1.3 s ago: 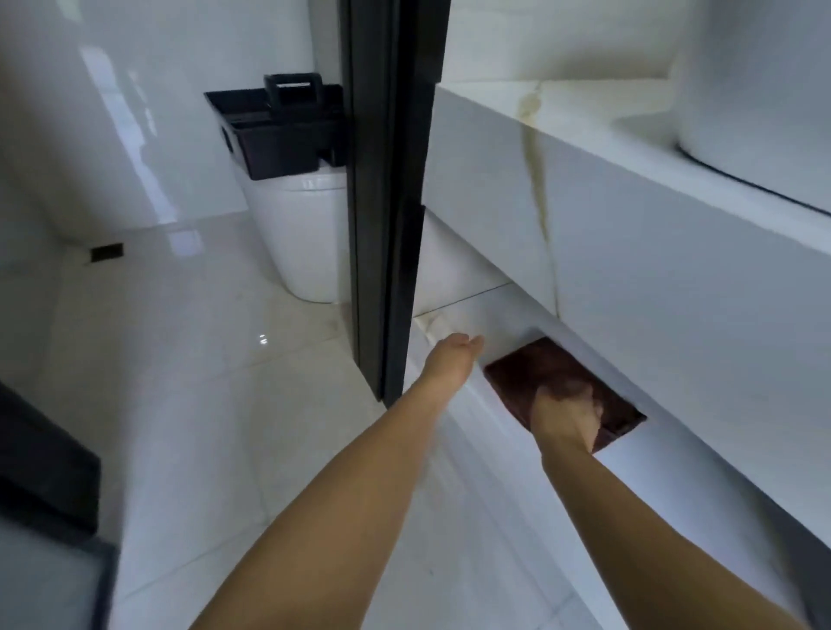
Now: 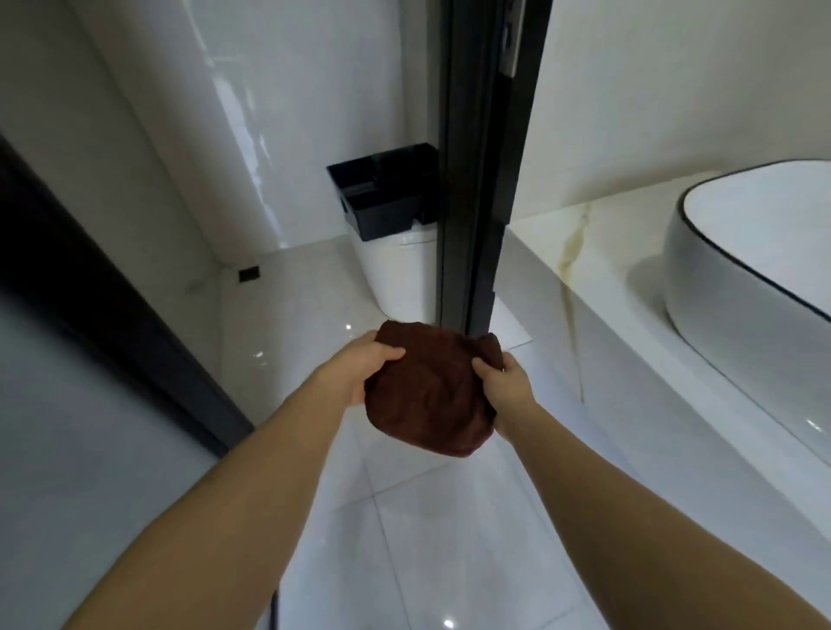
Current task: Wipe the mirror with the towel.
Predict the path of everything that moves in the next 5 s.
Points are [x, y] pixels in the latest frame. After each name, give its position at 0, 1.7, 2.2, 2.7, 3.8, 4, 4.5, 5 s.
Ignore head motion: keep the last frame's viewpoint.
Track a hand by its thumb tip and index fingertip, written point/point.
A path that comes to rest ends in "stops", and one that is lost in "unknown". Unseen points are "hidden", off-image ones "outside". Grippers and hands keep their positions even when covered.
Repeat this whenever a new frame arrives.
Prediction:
dark brown towel: [431, 387] outside hidden hidden hidden hidden hidden hidden

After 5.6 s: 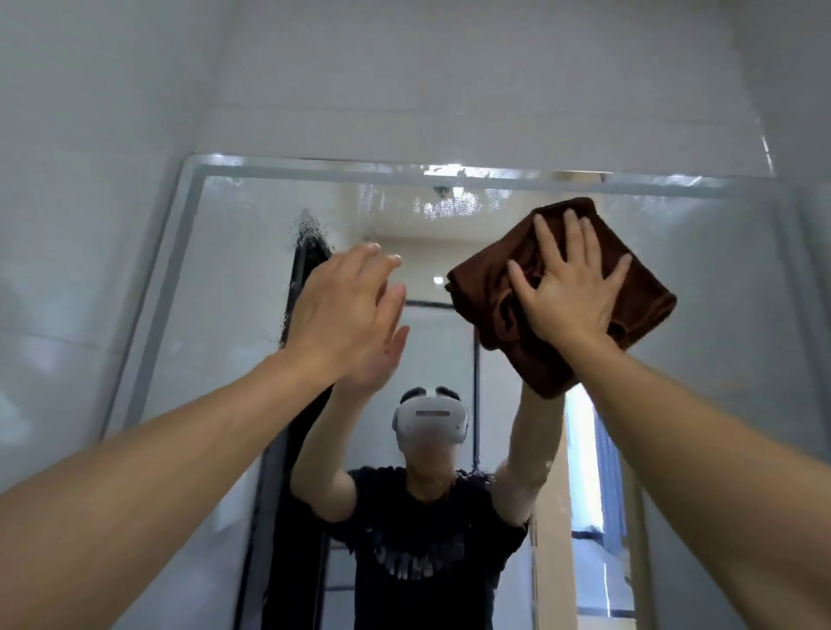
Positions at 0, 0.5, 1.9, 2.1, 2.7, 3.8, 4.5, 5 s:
dark brown towel: [561, 294] [433, 234] [264, 268] [378, 268] [749, 268] [204, 322] [756, 368] [732, 447]
left hand: [396, 284]/[393, 267] [293, 258]/[302, 229] [200, 245]/[206, 221] [333, 241]/[332, 213] [669, 272]/[655, 237] [153, 266]/[158, 230] [767, 315]/[750, 268] [530, 349]/[519, 304]
right hand: [516, 261]/[545, 217] [378, 203]/[413, 162] [197, 263]/[202, 217] [319, 263]/[324, 215] [734, 233]/[742, 193] [140, 307]/[160, 249] [707, 356]/[709, 303] [680, 419]/[703, 363]

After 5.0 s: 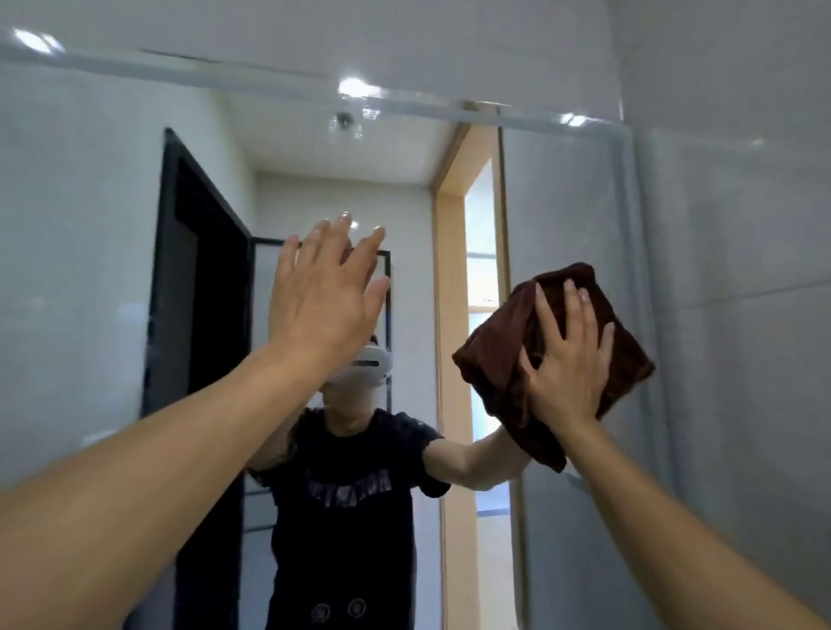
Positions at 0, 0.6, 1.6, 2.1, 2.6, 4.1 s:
dark brown towel: [553, 361] outside [625, 469] [343, 510] outside outside
left hand: [379, 278]/[371, 234] outside [489, 387]/[487, 340] [277, 398]/[286, 350] outside outside
right hand: [517, 340]/[539, 291] outside [612, 443]/[627, 404] [286, 514]/[311, 443] outside outside/[294, 562]

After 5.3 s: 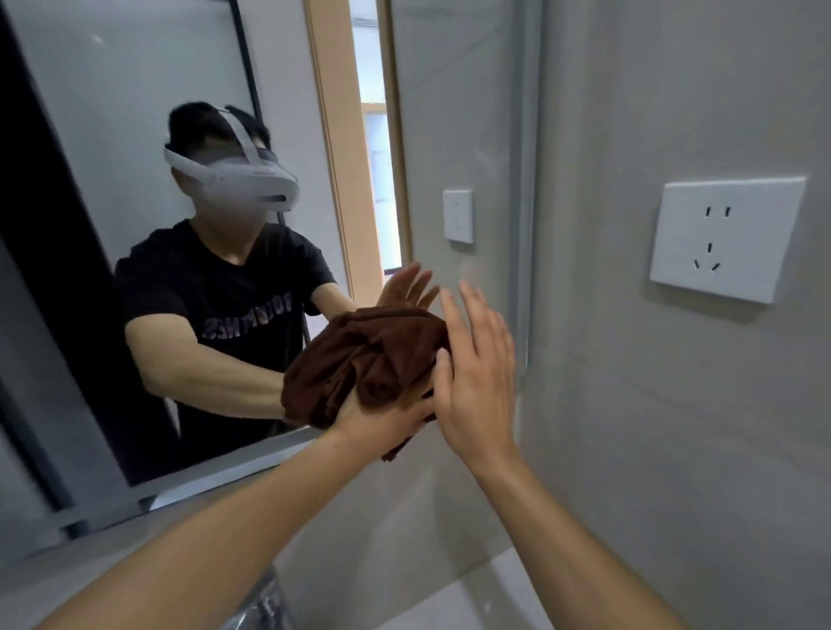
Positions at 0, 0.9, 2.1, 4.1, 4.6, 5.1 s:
dark brown towel: [374, 370] [457, 338] outside outside outside hidden
left hand: [432, 388]/[444, 344] [506, 340]/[499, 309] outside outside outside unknown
right hand: [450, 351]/[452, 290] [544, 328]/[552, 276] [467, 10]/outside outside outside unknown

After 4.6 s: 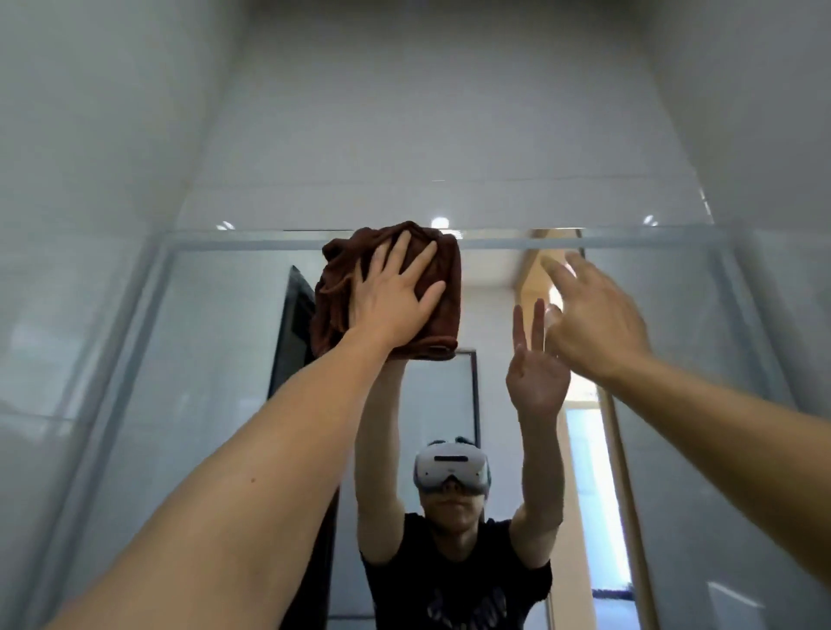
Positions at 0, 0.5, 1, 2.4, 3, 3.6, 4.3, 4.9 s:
dark brown towel: [387, 292] [169, 303] [436, 275] [128, 404] outside [171, 623] outside outside
left hand: [438, 281]/[430, 244] [211, 273]/[192, 247] [490, 257]/[487, 219] [174, 393]/[171, 349] outside [233, 605]/[220, 537] outside outside
right hand: [553, 305]/[550, 254] [374, 291]/[367, 239] [494, 285]/[483, 238] [168, 434]/[179, 375] outside/[165, 555] [251, 629]/[258, 546] outside outside

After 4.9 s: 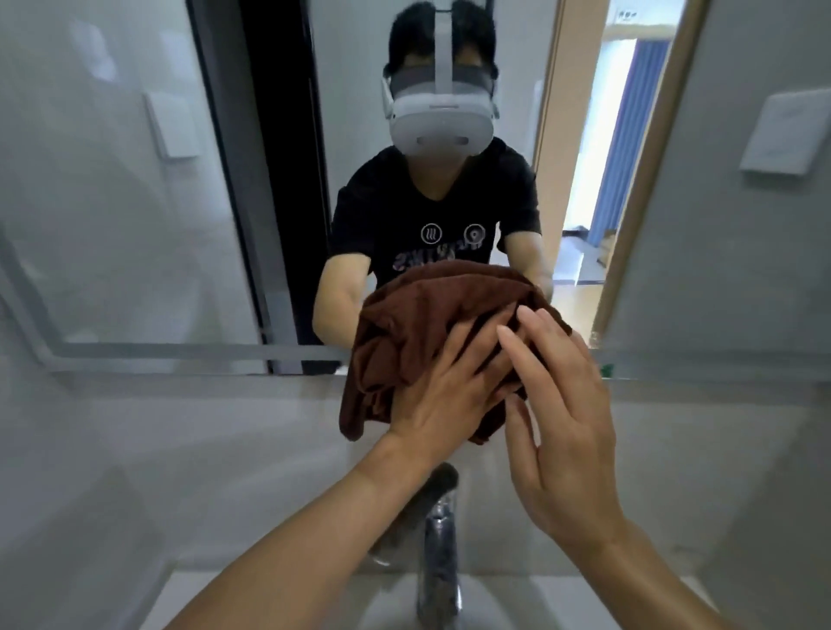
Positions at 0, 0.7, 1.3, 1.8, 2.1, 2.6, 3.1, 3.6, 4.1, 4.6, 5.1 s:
dark brown towel: [441, 348] [736, 341] [672, 284] [39, 183] [121, 138] outside outside outside outside outside outside
left hand: [505, 365]/[514, 319] [807, 387]/outside [731, 331]/[794, 262] [119, 165]/[52, 120] [195, 89]/[112, 31] outside outside outside unknown
right hand: [520, 388]/[508, 325] outside outside [741, 87]/outside outside outside outside outside unknown

